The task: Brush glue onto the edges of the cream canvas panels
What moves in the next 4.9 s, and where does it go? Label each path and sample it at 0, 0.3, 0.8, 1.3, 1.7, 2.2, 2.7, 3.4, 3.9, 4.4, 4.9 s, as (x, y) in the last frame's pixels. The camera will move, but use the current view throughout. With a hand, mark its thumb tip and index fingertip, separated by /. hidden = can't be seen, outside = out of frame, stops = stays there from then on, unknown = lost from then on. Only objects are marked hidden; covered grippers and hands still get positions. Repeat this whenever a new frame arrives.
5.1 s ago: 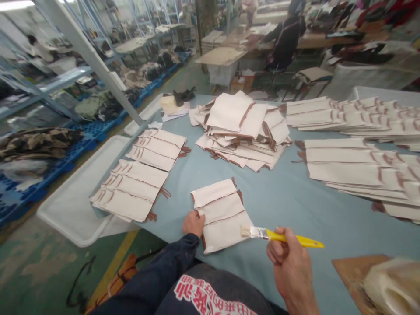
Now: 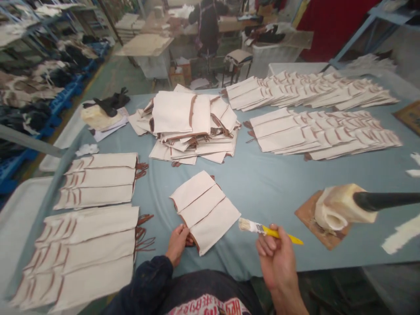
yellow-handled glue brush: (270, 232) (267, 239) (261, 247) (274, 266) (272, 281) outside outside outside (250, 256) (255, 240) (272, 294)
cream canvas panel with brown trim: (205, 211) (202, 209) (209, 215) (222, 221) (231, 223) (226, 236) (234, 236) (227, 241) (226, 263) (225, 270) (227, 275)
left hand: (189, 219)/(189, 227) (187, 225)/(186, 236) (206, 231)/(198, 243) (226, 230)/(217, 235) (227, 230)/(224, 237) (223, 238)/(226, 233) (220, 236)/(227, 233) (211, 237)/(215, 250) (205, 237)/(208, 256) (217, 275)/(219, 292) (226, 286)/(239, 280)
right hand: (277, 222)/(271, 227) (274, 229)/(268, 234) (268, 237)/(257, 243) (275, 260)/(260, 262) (263, 269)/(252, 268) outside outside (350, 306)/(323, 312) (247, 262)/(235, 251) (260, 239)/(242, 235) (253, 278)/(242, 284)

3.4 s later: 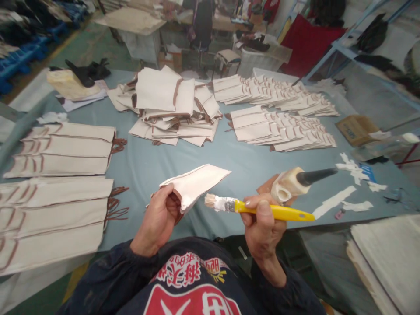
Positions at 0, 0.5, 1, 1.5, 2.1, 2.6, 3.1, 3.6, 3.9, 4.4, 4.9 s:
yellow-handled glue brush: (257, 208) (204, 182) (210, 175) (214, 197) (217, 198) (220, 227) (210, 216) (223, 205) (229, 200) (232, 238) (203, 208)
cream canvas panel with brown trim: (192, 185) (187, 191) (186, 200) (188, 203) (184, 203) (192, 208) (178, 202) (176, 202) (192, 211) (187, 212) (179, 216)
left hand: (179, 182)/(180, 189) (173, 178)/(174, 188) (180, 208)/(181, 220) (185, 208)/(196, 207) (185, 206)/(194, 203) (185, 209)/(191, 205) (181, 213)/(180, 220) (178, 214)/(191, 205) (178, 216)/(188, 212) (180, 225)/(192, 223) (176, 233)/(187, 208)
right hand: (259, 201)/(245, 211) (201, 185)/(194, 181) (214, 172)/(202, 175) (202, 188)/(195, 198) (204, 192)/(196, 199) (206, 212)/(198, 218) (194, 208)/(185, 214) unknown

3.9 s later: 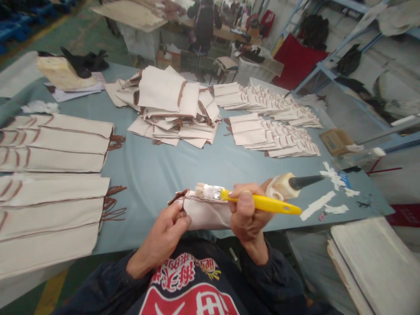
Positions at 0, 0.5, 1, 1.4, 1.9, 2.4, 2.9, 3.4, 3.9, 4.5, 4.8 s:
yellow-handled glue brush: (246, 199) (258, 233) (212, 208) (212, 229) (242, 200) (217, 194) (214, 197) (229, 212) (224, 220) (220, 225) (231, 247)
cream canvas panel with brown trim: (205, 211) (198, 212) (189, 216) (192, 218) (193, 200) (181, 208) (183, 212) (182, 234) (184, 240) (181, 226) (183, 231)
left hand: (192, 215)/(200, 212) (193, 224)/(203, 223) (187, 232)/(195, 208) (186, 203)/(183, 209) (192, 202)/(190, 198) (172, 207)/(169, 214) (170, 219)/(167, 218) (165, 232)/(155, 236) (165, 240)/(156, 240) (170, 233)/(167, 232) (172, 230)/(164, 231)
right hand: (236, 191)/(226, 196) (240, 222)/(226, 228) (210, 208)/(204, 205) (207, 232)/(201, 225) (254, 202)/(239, 203) (223, 186)/(214, 192) (224, 188)/(214, 195) (240, 198)/(226, 212) (215, 214)/(203, 217) (212, 218)/(202, 222) (221, 245)/(208, 243)

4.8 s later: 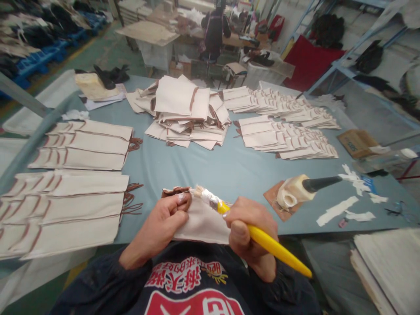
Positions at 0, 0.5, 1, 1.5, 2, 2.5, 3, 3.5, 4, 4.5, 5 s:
yellow-handled glue brush: (244, 226) (222, 228) (217, 234) (238, 222) (231, 237) (233, 203) (238, 225) (233, 209) (229, 205) (227, 195) (219, 229)
cream canvas panel with brown trim: (199, 218) (200, 212) (203, 206) (191, 205) (192, 205) (191, 204) (193, 203) (192, 199) (194, 201) (190, 194) (191, 193)
left hand: (188, 216)/(182, 217) (195, 215)/(188, 216) (193, 212)/(196, 211) (188, 212)/(199, 205) (190, 217)/(197, 224) (186, 217)/(194, 225) (186, 218)/(192, 229) (184, 216)/(196, 217) (184, 213)/(194, 222) (182, 208)/(195, 198) (188, 207)/(198, 193)
right hand: (235, 221)/(223, 223) (205, 232)/(209, 226) (206, 236)/(208, 231) (220, 217)/(214, 220) (215, 233)/(210, 241) (232, 195)/(223, 207) (233, 216)/(221, 228) (243, 195)/(231, 209) (232, 195)/(219, 204) (232, 179)/(224, 194) (204, 222)/(199, 228)

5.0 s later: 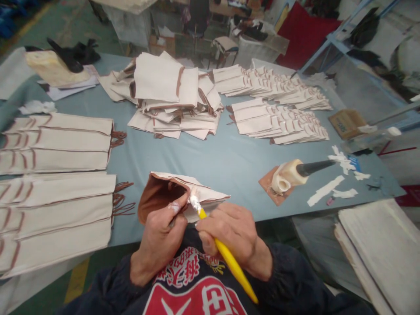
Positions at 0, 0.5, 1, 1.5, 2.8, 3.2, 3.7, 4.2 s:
yellow-handled glue brush: (217, 242) (231, 222) (213, 189) (222, 210) (219, 188) (243, 201) (238, 202) (261, 258)
cream canvas panel with brown trim: (184, 195) (181, 197) (175, 208) (195, 213) (191, 228) (194, 218) (195, 218) (192, 213)
left hand: (181, 211)/(192, 194) (182, 213)/(194, 214) (185, 219)/(196, 200) (170, 200)/(192, 211) (187, 215)/(186, 207) (191, 208)/(186, 208) (190, 211)/(187, 219) (187, 207)/(187, 217)
right hand: (199, 237)/(195, 241) (217, 212)/(205, 219) (211, 190)/(203, 187) (213, 214)/(207, 206) (219, 176)/(206, 186) (240, 190)/(226, 198) (216, 193)/(209, 201) (232, 252)/(220, 248)

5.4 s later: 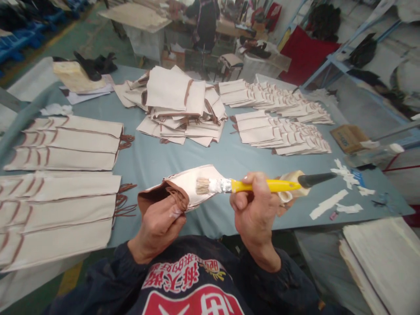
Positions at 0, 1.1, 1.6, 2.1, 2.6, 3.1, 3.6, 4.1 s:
yellow-handled glue brush: (248, 186) (228, 229) (242, 223) (265, 199) (209, 171) (234, 174) (244, 181) (249, 190)
cream canvas panel with brown trim: (185, 189) (190, 189) (188, 189) (187, 193) (192, 212) (196, 197) (206, 195) (212, 203)
left hand: (179, 209)/(193, 208) (181, 206)/(189, 208) (180, 205)/(187, 208) (178, 206)/(186, 208) (177, 224)/(197, 229) (173, 212)/(180, 207) (186, 201)/(185, 194) (198, 201)/(196, 212)
right hand: (259, 172)/(246, 185) (211, 224)/(205, 231) (226, 209)/(213, 216) (261, 194)/(245, 197) (203, 172)/(198, 171) (229, 173)/(223, 171) (238, 178)/(231, 175) (243, 188)/(232, 181)

